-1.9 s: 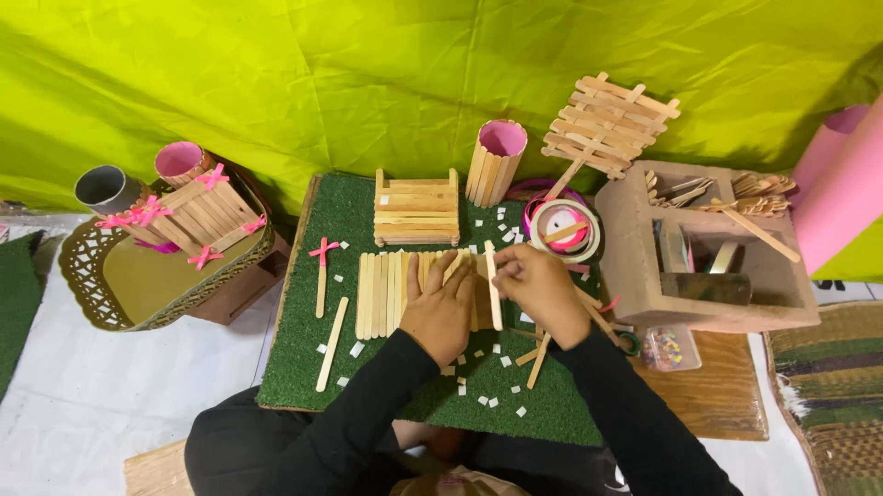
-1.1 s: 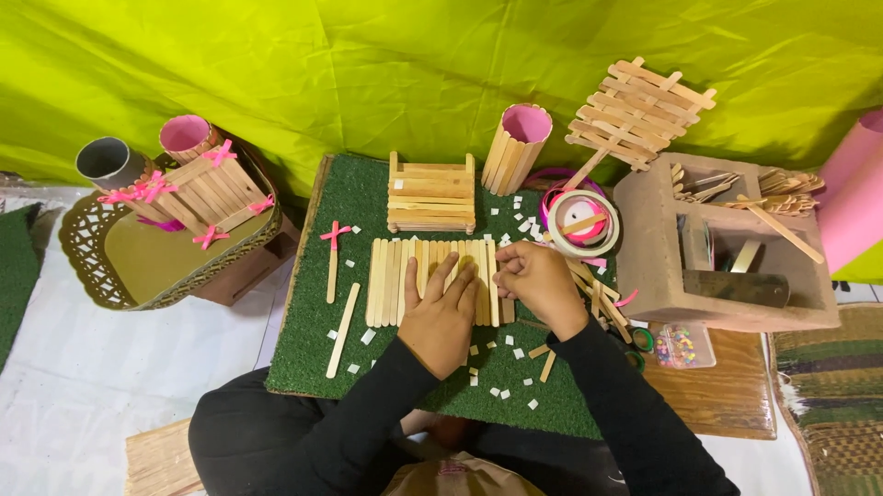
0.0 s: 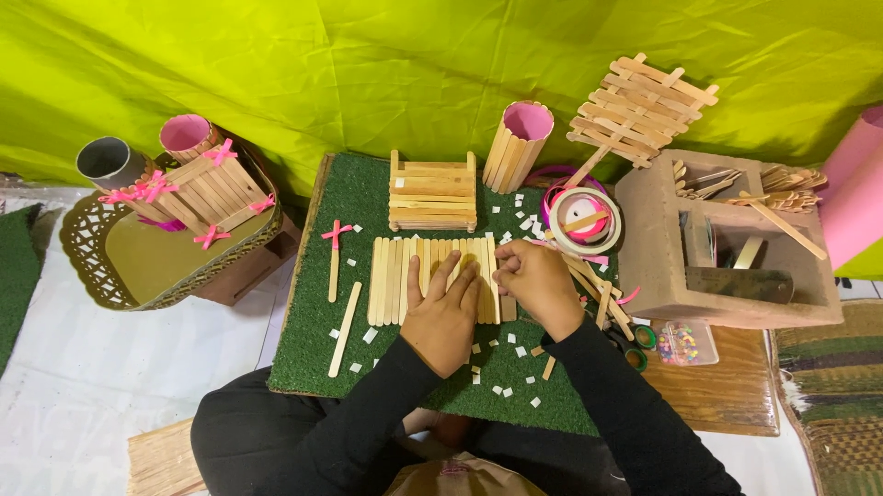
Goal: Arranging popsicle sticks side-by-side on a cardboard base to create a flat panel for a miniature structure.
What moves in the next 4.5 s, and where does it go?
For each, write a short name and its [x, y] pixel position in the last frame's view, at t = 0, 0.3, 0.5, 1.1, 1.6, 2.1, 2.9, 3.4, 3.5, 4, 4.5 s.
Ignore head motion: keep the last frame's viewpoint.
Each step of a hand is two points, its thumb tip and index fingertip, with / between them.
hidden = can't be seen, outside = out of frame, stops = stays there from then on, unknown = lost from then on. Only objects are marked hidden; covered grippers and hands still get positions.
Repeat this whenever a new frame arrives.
light wooden popsicle stick: hidden hidden hidden hidden hidden hidden [551, 250] [504, 277] [501, 277] [518, 270] [501, 278]
left hand: [473, 311]/[478, 280] [473, 311]/[477, 281] [472, 311]/[477, 280] [484, 319]/[496, 304] [479, 335]/[496, 301] [496, 339]/[500, 300] [495, 331]/[492, 307] [511, 328]/[491, 304] [502, 319]/[491, 304] [486, 311]/[484, 295] [487, 326]/[494, 317]
right hand: [504, 278]/[495, 260] [502, 277]/[495, 260] [502, 277]/[495, 260] [501, 270]/[494, 256] [503, 269]/[487, 256] [557, 267]/[550, 253] [547, 250]/[550, 244] [498, 282]/[500, 269] [494, 282]/[497, 269] [521, 268]/[522, 251] [507, 276]/[505, 254]

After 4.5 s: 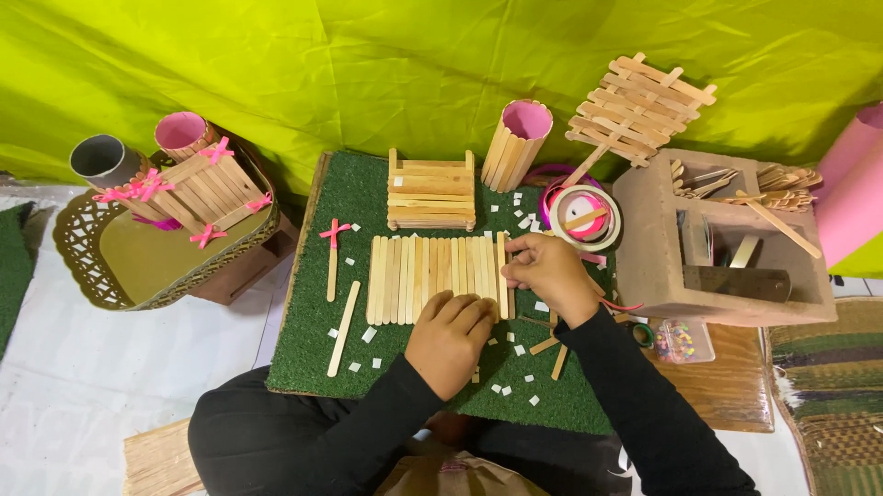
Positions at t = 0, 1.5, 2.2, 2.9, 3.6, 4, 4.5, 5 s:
light wooden popsicle stick: hidden hidden hidden hidden [564, 262] [568, 249] [565, 248] [510, 275]
right hand: [508, 274]/[505, 252] [505, 260]/[502, 240] [497, 259]/[500, 239] [512, 284]/[508, 278] [580, 281]/[586, 279] [591, 276]/[582, 259] [580, 259]/[581, 268] [511, 260]/[511, 241]

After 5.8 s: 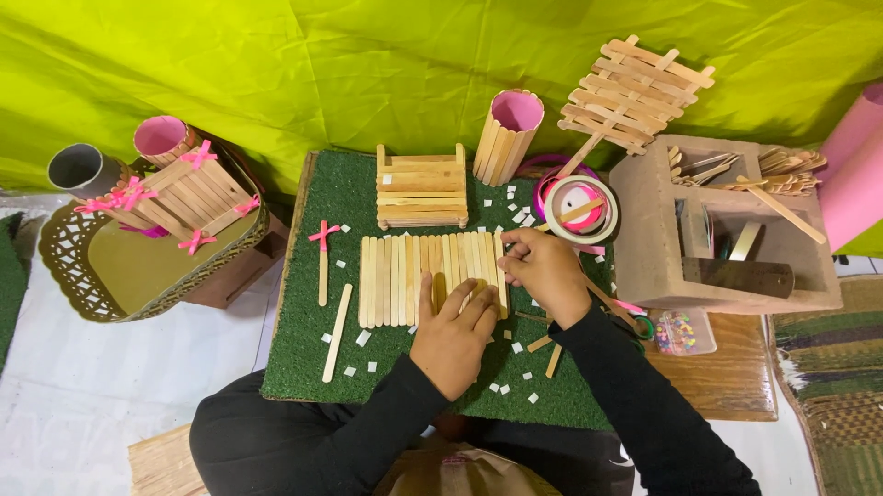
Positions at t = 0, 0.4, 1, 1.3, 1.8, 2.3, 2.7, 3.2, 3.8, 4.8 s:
left hand: [486, 324]/[495, 307] [487, 325]/[493, 308] [485, 323]/[493, 307] [485, 323]/[493, 307] [487, 321]/[494, 305] [490, 323]/[501, 303] [491, 321]/[503, 302] [493, 316]/[505, 299] [484, 323]/[504, 292] [481, 338]/[445, 271]
right hand: [507, 261]/[501, 239] [509, 264]/[502, 239] [503, 261]/[499, 232] [502, 262]/[498, 229] [499, 263]/[496, 231] [500, 264]/[499, 229] [498, 265]/[497, 244] [515, 255]/[504, 242] [526, 250]/[499, 240] [457, 324]/[457, 263]

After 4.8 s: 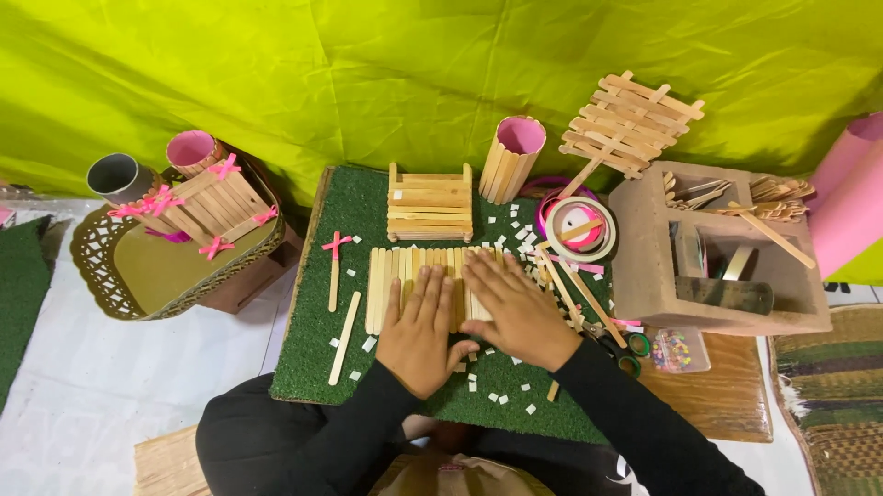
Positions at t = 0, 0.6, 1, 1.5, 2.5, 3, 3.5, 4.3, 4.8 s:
left hand: [482, 345]/[449, 279] [482, 362]/[442, 274] [469, 339]/[425, 264] [470, 345]/[425, 263] [450, 366]/[405, 286] [436, 364]/[393, 293] [457, 356]/[420, 289] [563, 341]/[591, 304] [564, 341]/[628, 324]
right hand: [459, 330]/[461, 272] [446, 338]/[449, 263] [450, 327]/[448, 266] [443, 325]/[443, 263] [443, 363]/[432, 295] [456, 361]/[446, 306] [548, 248]/[530, 295] [734, 245]/[718, 300] [854, 360]/[795, 418]

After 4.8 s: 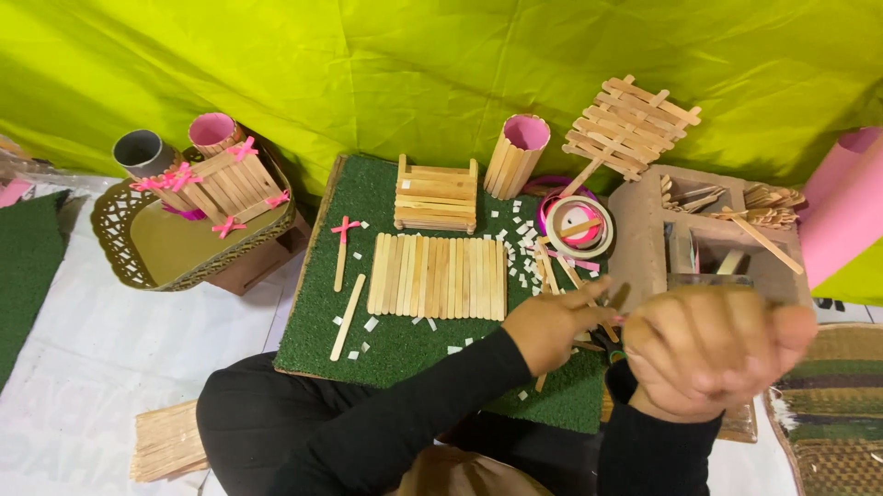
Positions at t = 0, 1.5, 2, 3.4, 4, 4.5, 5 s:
popsicle stick box structure: [436, 196] [436, 196] [436, 196] [438, 195] [440, 258] stops
tan popsicle stick: [607, 306] [546, 270] stops
small white paper square: [406, 183] [406, 183] [406, 183] [406, 183] [406, 245] stops
left hand: [558, 332]/[620, 316] [428, 313]/[401, 256] [436, 331]/[406, 258] [400, 193]/[387, 183] [390, 283]/[376, 251] [410, 302]/[381, 256] [407, 301]/[372, 251]
right hand: [808, 322]/[755, 372] [454, 309]/[469, 261] [454, 319]/[461, 259] [486, 201]/[489, 195] [496, 279]/[497, 263] [487, 297]/[491, 262] [500, 309]/[494, 261]

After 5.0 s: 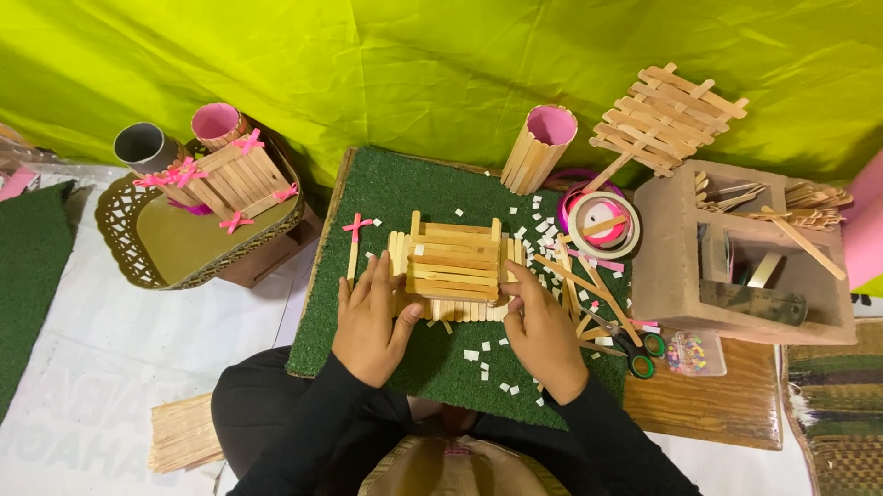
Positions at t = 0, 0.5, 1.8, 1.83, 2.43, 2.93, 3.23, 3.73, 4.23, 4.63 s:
tan popsicle stick: [567, 274] [567, 274] [567, 274] [567, 274] [567, 274] [567, 274] [567, 274] [567, 274] [567, 274] [551, 283]
left hand: [420, 306]/[384, 254] [426, 311]/[389, 257] [464, 370]/[535, 395] [459, 355]/[515, 388] [423, 251]/[395, 245] [416, 246]/[394, 241] [405, 249]/[402, 246] stops
right hand: [518, 314]/[512, 264] [517, 314]/[510, 262] [550, 324]/[560, 276] [549, 322]/[561, 275] [552, 318]/[564, 270] [585, 318]/[603, 274] [585, 316]/[593, 280] [581, 315]/[589, 279] [573, 299]/[584, 282] [563, 304]/[575, 302]

